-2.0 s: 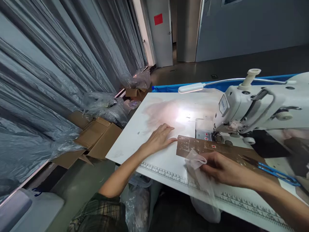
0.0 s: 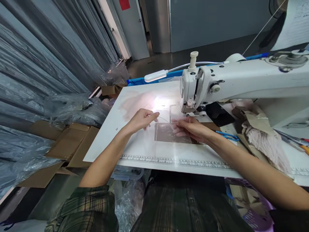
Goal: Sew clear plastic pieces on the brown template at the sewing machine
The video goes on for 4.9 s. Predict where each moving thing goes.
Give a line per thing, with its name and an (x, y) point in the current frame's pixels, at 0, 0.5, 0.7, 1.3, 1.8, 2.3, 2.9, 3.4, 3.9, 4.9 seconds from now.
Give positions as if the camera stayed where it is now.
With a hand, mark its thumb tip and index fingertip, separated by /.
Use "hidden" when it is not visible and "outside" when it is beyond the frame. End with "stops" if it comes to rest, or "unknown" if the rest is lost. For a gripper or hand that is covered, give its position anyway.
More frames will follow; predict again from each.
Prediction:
sheer translucent pale pink piece: (167, 129) (167, 132) (174, 134) (193, 129) (181, 128) (161, 137) (147, 138) (171, 133) (173, 132) (176, 131)
left hand: (162, 115)/(156, 125) (150, 124)/(147, 128) (162, 133)/(159, 137) (181, 141)/(182, 141) (168, 121)/(169, 120) (165, 117)/(162, 114) (161, 114)/(159, 113) (177, 117)/(174, 108) (161, 141)/(164, 138) (187, 151)/(188, 148)
right hand: (175, 124)/(172, 123) (171, 120)/(169, 125) (186, 140)/(187, 144) (198, 125)/(202, 131) (177, 123)/(177, 125) (170, 129)/(167, 127) (151, 148)/(155, 147) (183, 154)/(176, 146) (189, 138)/(180, 133) (191, 163)/(185, 164)

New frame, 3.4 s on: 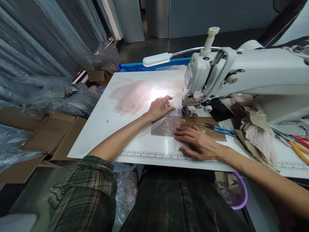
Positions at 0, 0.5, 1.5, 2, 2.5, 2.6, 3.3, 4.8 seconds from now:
sheer translucent pale pink piece: (169, 128) (173, 127) (175, 126) (180, 132) (171, 124) (171, 123) stops
left hand: (175, 110)/(173, 101) (159, 136)/(163, 133) (187, 147)/(187, 144) (181, 124)/(178, 124) unknown
right hand: (182, 149)/(175, 141) (189, 134)/(180, 128) (190, 159)/(184, 159) (204, 149)/(197, 150) (187, 132)/(180, 127) (187, 131)/(180, 126) (192, 123)/(182, 115) (183, 122)/(179, 117)

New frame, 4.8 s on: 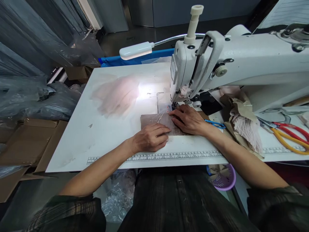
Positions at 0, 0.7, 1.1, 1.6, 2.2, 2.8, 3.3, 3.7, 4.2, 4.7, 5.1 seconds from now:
left hand: (167, 141)/(167, 140) (166, 135)/(165, 135) (162, 134)/(161, 135) (164, 131)/(164, 132) (168, 137)/(170, 135) (168, 137)/(169, 135) (168, 136)/(169, 134) (168, 129)/(168, 122) (167, 123)/(168, 117) (167, 123)/(169, 117) (167, 124)/(171, 119)
right hand: (173, 119)/(169, 114) (179, 117)/(171, 111) (173, 118)/(168, 113) (182, 121)/(172, 119) (181, 121)/(171, 119) (182, 125)/(171, 122) (182, 130)/(171, 126) (181, 130)/(171, 126) (181, 130)/(171, 127) (181, 130)/(170, 127) (181, 124)/(171, 118)

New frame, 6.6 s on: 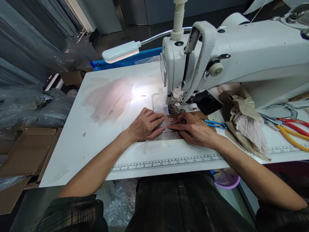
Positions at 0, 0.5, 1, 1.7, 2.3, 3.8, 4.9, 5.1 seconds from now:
left hand: (164, 129)/(166, 121) (165, 125)/(167, 117) (166, 122)/(169, 113) (166, 122)/(169, 113) (167, 123)/(169, 118) (165, 134)/(164, 134) (170, 139)/(170, 134) (169, 139)/(170, 135)
right hand: (179, 131)/(168, 128) (180, 129)/(168, 126) (179, 126)/(169, 120) (178, 126)/(169, 122) (178, 126)/(169, 121) (187, 128)/(178, 127) (180, 123)/(170, 119) (180, 125)/(170, 121)

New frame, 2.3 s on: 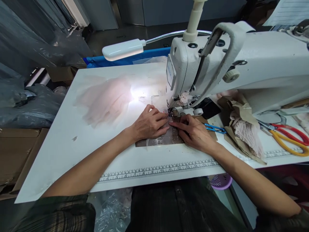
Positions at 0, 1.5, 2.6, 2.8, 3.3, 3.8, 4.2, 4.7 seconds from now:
sheer translucent pale pink piece: (165, 121) (168, 125) (167, 125) (166, 125) (166, 123) (165, 119) (164, 115) (162, 113)
left hand: (168, 127)/(169, 121) (166, 138)/(165, 138) (172, 143)/(172, 139) (171, 143)/(171, 140) (171, 141)/(171, 139) (170, 143)/(171, 136) (169, 140)/(171, 132) (168, 136)/(172, 126)
right hand: (179, 130)/(170, 124) (189, 132)/(180, 131) (181, 127)/(171, 122) (181, 129)/(171, 124) (181, 130)/(171, 127) (179, 129)/(170, 124) (178, 127)/(170, 120) (179, 125)/(170, 119)

